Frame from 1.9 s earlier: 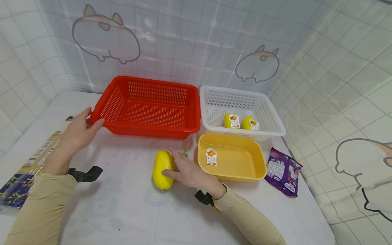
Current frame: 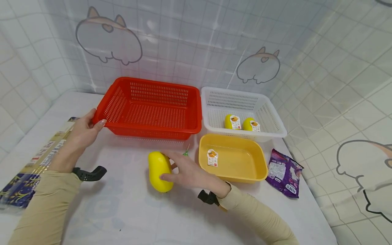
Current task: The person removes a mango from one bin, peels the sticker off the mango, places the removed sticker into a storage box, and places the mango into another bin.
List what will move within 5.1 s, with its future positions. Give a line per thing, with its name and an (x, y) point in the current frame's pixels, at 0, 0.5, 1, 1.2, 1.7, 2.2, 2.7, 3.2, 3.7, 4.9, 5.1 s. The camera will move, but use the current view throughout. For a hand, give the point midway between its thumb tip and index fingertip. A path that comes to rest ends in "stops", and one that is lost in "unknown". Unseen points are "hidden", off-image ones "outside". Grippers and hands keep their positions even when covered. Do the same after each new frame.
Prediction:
plain yellow mango: (160, 171) (157, 162) (153, 151) (151, 146) (147, 138) (144, 130) (143, 120) (144, 115) (148, 107) (162, 112) (164, 114)
right hand: (152, 165) (147, 157) (146, 144) (145, 139) (141, 130) (138, 122) (137, 112) (138, 108) (142, 100) (159, 106) (159, 108)

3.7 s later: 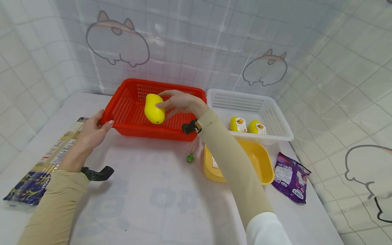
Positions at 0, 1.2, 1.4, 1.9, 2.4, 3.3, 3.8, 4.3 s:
plain yellow mango: (154, 108) (168, 113) (170, 115) (171, 118) stops
right hand: (149, 101) (165, 107) (165, 109) (166, 112) (165, 113) (165, 113) (166, 101) (169, 99)

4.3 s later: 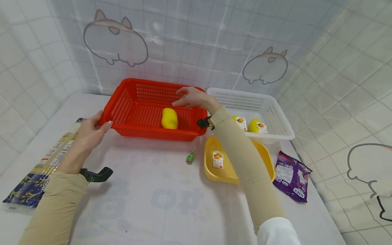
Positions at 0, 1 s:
right hand: (168, 99) (178, 111)

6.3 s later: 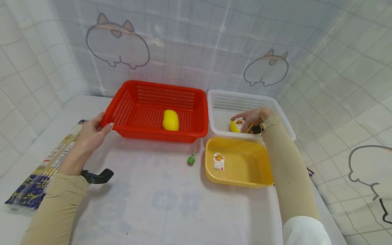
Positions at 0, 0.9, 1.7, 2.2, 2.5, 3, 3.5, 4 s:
yellow mango: (238, 126) (238, 125) (240, 123) (241, 122) (242, 121) (247, 120) stops
white fruit label sticker: (241, 124) (239, 123) (242, 120) (243, 119) (244, 117) (248, 115) stops
right hand: (231, 127) (230, 127) (232, 123) (233, 120) (233, 119) (238, 116) stops

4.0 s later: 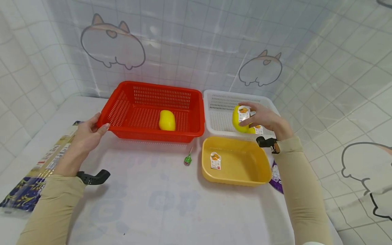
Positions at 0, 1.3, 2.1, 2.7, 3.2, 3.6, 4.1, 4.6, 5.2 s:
yellow mango: (242, 119) (230, 128) (215, 140) (203, 146) (195, 153) (188, 159) (179, 168) (175, 175) (174, 176)
white fruit label sticker: (244, 114) (233, 125) (218, 136) (207, 143) (198, 150) (191, 155) (181, 166) (175, 174) (174, 174)
left hand: (96, 116) (96, 115) (96, 116) (96, 115) (95, 115) (96, 115) (95, 114) (95, 115) (105, 106)
right hand: (234, 114) (222, 124) (207, 136) (195, 143) (186, 152) (179, 157) (169, 166) (165, 173) (166, 174)

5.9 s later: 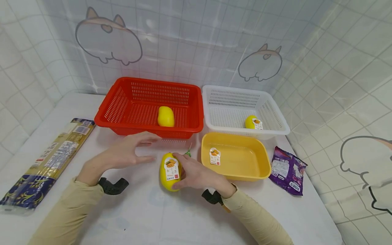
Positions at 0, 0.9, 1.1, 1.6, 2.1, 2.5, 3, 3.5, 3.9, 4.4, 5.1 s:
white fruit label sticker: (171, 169) (172, 167) (173, 168) (174, 168) (175, 169) (175, 169) (175, 169) (175, 168) (178, 162) (183, 162) (187, 159)
left hand: (152, 150) (165, 168) (165, 169) stops
right hand: (165, 171) (165, 168) (166, 165) (169, 161) (170, 163) (170, 163) (170, 162) (170, 162) (174, 156) (178, 155) (183, 155)

